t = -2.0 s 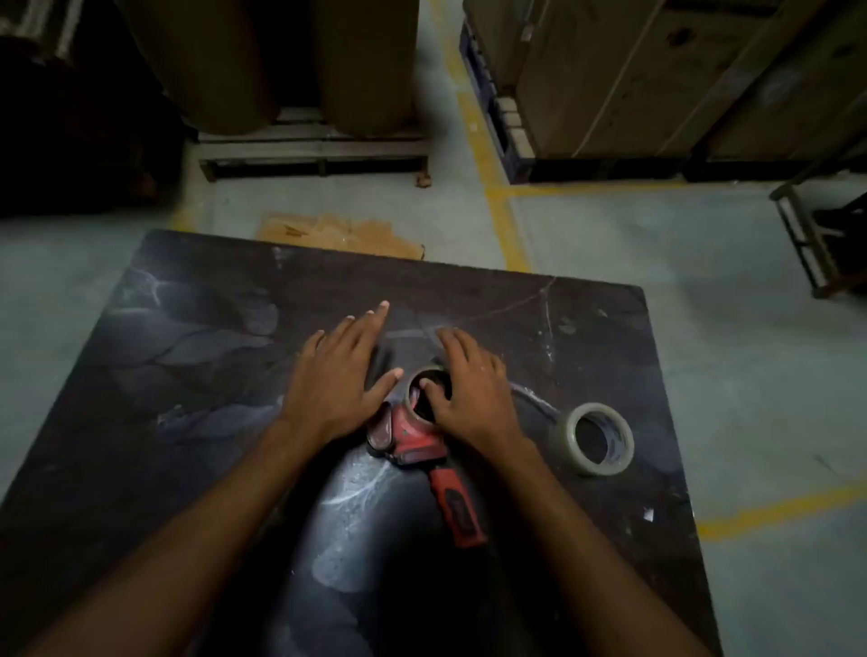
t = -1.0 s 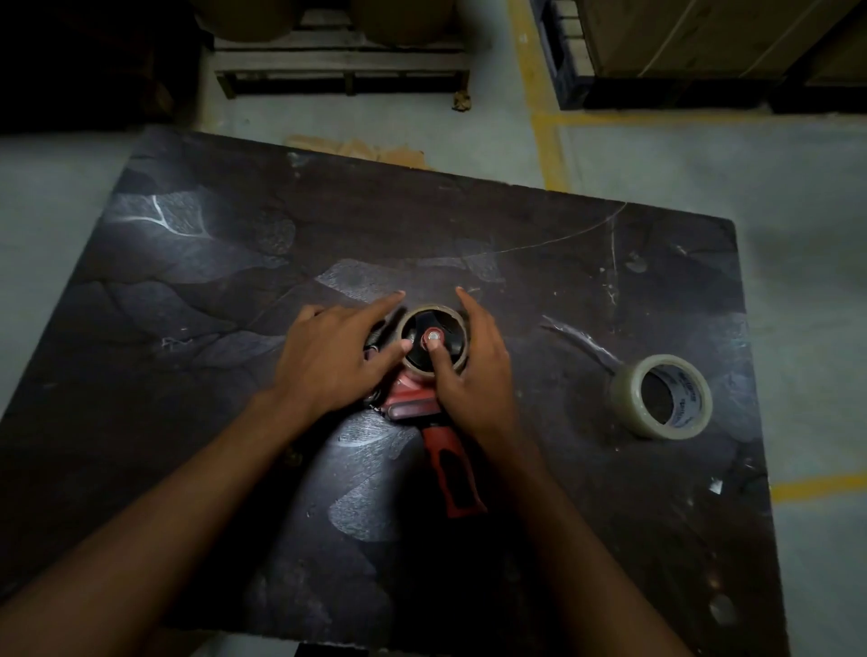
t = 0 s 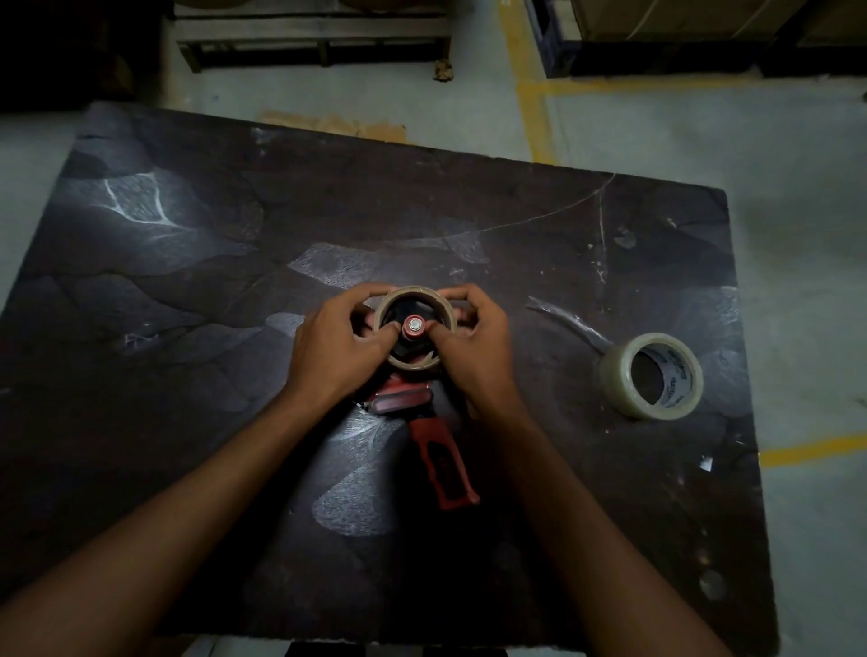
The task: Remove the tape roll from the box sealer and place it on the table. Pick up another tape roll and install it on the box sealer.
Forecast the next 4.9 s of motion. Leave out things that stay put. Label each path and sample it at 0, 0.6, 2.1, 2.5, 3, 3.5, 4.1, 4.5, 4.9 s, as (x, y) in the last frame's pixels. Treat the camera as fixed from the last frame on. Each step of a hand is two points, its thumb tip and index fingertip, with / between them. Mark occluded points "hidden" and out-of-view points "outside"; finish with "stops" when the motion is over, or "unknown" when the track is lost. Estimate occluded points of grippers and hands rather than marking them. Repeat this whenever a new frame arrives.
red tape dispenser: (405, 394) (411, 394) (400, 386) (400, 385) (396, 383) (389, 380) (393, 378) (388, 387) (389, 387)
nearly empty tape roll: (413, 329) (419, 327) (514, 428) stops
full clear tape roll: (652, 377) (652, 377) (652, 377) (645, 373) (588, 288) (449, 318) (418, 318) (416, 325) (416, 328)
left hand: (396, 326)/(398, 289) (409, 314)/(404, 290) (407, 346)/(404, 290) (405, 344)/(407, 291) (395, 338)/(397, 290) (371, 308)/(384, 289) (356, 364)/(345, 310) (347, 383)/(324, 384) (341, 394)/(324, 402)
right hand: (429, 328)/(431, 303) (426, 315)/(439, 303) (509, 389)/(527, 385) (587, 385)/(669, 347) (551, 305)/(620, 258) (465, 369)/(454, 271) (435, 363)/(410, 279) (441, 368)/(411, 290) (443, 367)/(410, 294)

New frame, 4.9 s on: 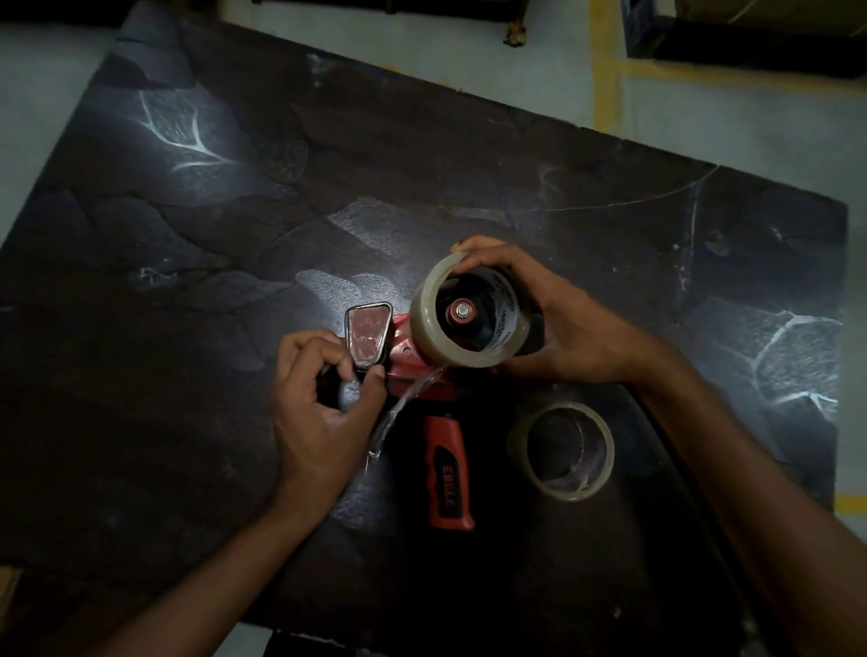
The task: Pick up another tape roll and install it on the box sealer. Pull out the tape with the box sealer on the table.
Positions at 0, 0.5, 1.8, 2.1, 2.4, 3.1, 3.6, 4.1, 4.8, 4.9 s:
red tape dispenser: (424, 374) (424, 378) (423, 377) (412, 372) (394, 359) (382, 352) (383, 351) (378, 349) (371, 355) (371, 354)
full clear tape roll: (469, 312) (464, 317) (450, 315) (442, 310) (423, 301) (414, 298) (419, 303) (421, 312) (400, 302) (397, 303)
left hand: (368, 373)/(349, 380) (366, 383)/(363, 386) (347, 380)/(360, 380) (333, 386)/(356, 371) (314, 380)/(337, 358) (320, 356)/(315, 287) (333, 351)/(313, 285) (322, 342)/(316, 338) (307, 343)/(310, 339) (300, 330)/(311, 324)
right hand: (490, 362)/(466, 271) (481, 370)/(459, 272) (437, 357)/(447, 266) (430, 352)/(439, 260) (414, 342)/(414, 248) (393, 332)/(420, 243) (394, 331)/(440, 252) (345, 417)/(356, 423) (340, 405)/(370, 432) (343, 408)/(375, 437)

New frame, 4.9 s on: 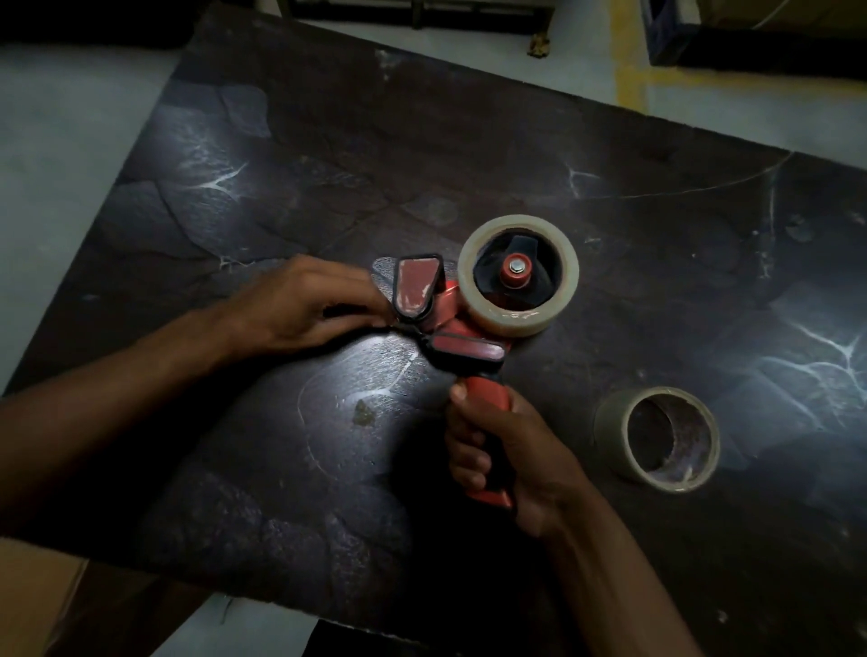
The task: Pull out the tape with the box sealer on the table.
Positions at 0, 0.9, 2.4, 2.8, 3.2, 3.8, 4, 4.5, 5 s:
red tape dispenser: (469, 336) (457, 372) outside outside outside outside outside outside outside
full clear tape roll: (516, 275) (498, 295) (667, 629) outside outside outside outside outside outside
left hand: (386, 314)/(392, 311) (303, 369)/(356, 314) outside/(556, 596) outside outside outside outside outside outside
right hand: (442, 391)/(474, 421) (436, 423)/(449, 442) outside outside outside outside outside outside outside

